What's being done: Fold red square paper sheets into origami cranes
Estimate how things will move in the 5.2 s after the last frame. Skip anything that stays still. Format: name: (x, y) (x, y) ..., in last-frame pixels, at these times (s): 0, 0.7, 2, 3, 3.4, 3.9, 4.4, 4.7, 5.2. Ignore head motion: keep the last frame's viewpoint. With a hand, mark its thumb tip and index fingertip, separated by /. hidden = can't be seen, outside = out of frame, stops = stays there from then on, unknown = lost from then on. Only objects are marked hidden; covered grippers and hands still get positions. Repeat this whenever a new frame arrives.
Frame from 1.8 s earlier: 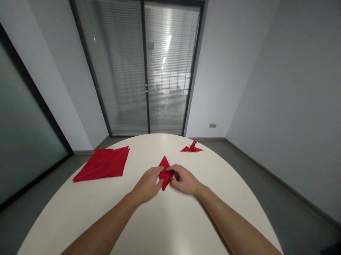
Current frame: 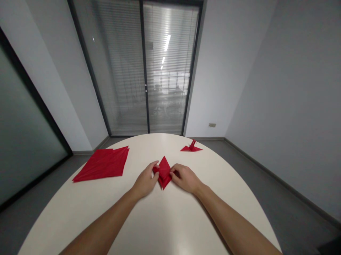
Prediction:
partly folded red origami paper: (164, 173) (167, 177) (169, 178) (168, 178) (167, 178) (168, 178) (166, 180) (166, 182) (166, 184)
left hand: (157, 172)/(159, 162) (158, 170)/(161, 171) (162, 171)/(161, 172) (159, 176)/(160, 169) (159, 174)/(159, 162) (162, 170)/(160, 162) (157, 173)/(161, 165) (157, 174)/(162, 170) (159, 176)/(166, 171)
right hand: (172, 174)/(171, 175) (172, 170)/(173, 172) (172, 168)/(170, 167) (173, 172)/(169, 168) (172, 171)/(171, 169) (170, 171)/(169, 165) (172, 169)/(168, 168) (171, 174)/(166, 171) (170, 177)/(163, 176)

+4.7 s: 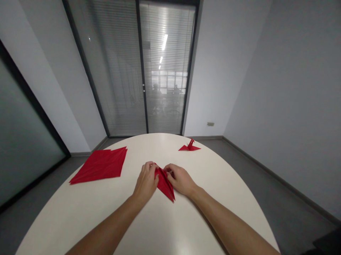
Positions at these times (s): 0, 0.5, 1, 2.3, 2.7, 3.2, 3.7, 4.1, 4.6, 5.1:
partly folded red origami paper: (164, 182) (164, 184) (165, 181) (163, 176) (162, 176) (162, 176) (163, 176) (162, 175) (162, 175) (163, 171)
left hand: (155, 174)/(160, 170) (157, 176)/(164, 171) (160, 177)/(160, 167) (160, 177)/(162, 170) (165, 183)/(162, 170) (158, 177)/(161, 171) (160, 177)/(162, 174) (160, 176)/(163, 174) (162, 183)/(166, 172) (162, 180)/(163, 178)
right hand: (169, 174)/(164, 171) (168, 177)/(161, 176) (168, 176)/(161, 174) (168, 179)/(161, 174) (167, 180)/(161, 173) (168, 181)/(163, 175) (172, 177)/(164, 175) stops

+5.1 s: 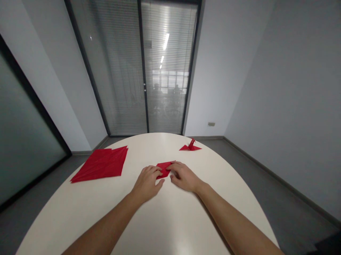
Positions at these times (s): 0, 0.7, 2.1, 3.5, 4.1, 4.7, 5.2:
partly folded red origami paper: (164, 170) (163, 171) (163, 171) (166, 175) stops
left hand: (163, 179)/(164, 177) (162, 177)/(162, 178) (156, 175)/(162, 175) (164, 183)/(166, 173) (164, 185)/(170, 174) (164, 186)/(171, 179) (164, 187)/(172, 182)
right hand: (174, 176)/(166, 170) (173, 177)/(166, 170) (175, 176)/(166, 178) (176, 176)/(165, 174) (173, 176)/(165, 173) (171, 173)/(171, 171) (171, 173)/(171, 173)

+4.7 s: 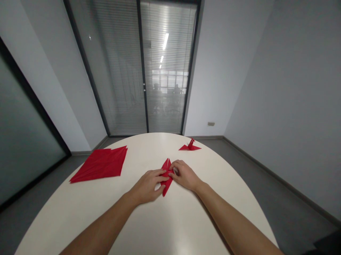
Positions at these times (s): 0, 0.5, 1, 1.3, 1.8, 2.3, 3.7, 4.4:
right hand: (170, 173)/(170, 171) (171, 173)/(171, 173) (171, 173)/(170, 173) (170, 175)/(168, 172) (167, 186)/(167, 170) (167, 197)/(166, 167) (172, 182)/(170, 183) (171, 174)/(170, 176)

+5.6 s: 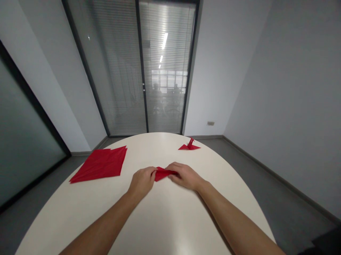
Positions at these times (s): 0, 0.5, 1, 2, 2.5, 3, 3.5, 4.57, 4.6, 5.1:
left hand: (154, 171)/(158, 171) (157, 173)/(161, 171) (155, 170)/(158, 170) (158, 170)/(157, 175) (158, 171)/(156, 178) (160, 178)/(167, 176) (163, 179)/(169, 176) (159, 174)/(162, 176) stops
right hand: (172, 175)/(165, 171) (170, 175)/(166, 172) (171, 173)/(166, 166) (173, 164)/(172, 165) (174, 166)/(174, 168) (176, 166)/(175, 165) (167, 177)/(161, 169) (169, 172)/(166, 173) (169, 172)/(166, 173) (171, 170)/(168, 171)

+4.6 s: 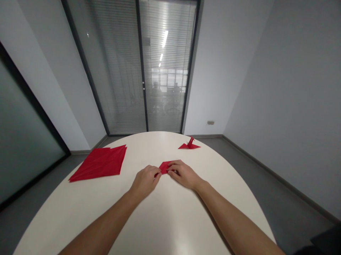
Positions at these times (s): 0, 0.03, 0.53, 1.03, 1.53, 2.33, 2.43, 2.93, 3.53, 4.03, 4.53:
left hand: (160, 174)/(162, 175) (160, 174)/(162, 175) (159, 175)/(164, 174) (160, 178)/(164, 179) (160, 182)/(170, 181) (161, 180)/(166, 176) (161, 178)/(165, 175) (160, 176)/(162, 173) (157, 170)/(159, 172) (156, 171)/(159, 171) (156, 172)/(159, 175)
right hand: (169, 171)/(166, 172) (169, 171)/(167, 172) (171, 169)/(169, 170) (171, 170)/(167, 171) (169, 177)/(163, 169) (170, 188)/(162, 169) (170, 187)/(162, 173) (172, 176)/(167, 176) (171, 174)/(168, 175) (171, 173)/(164, 172) (167, 178)/(159, 174)

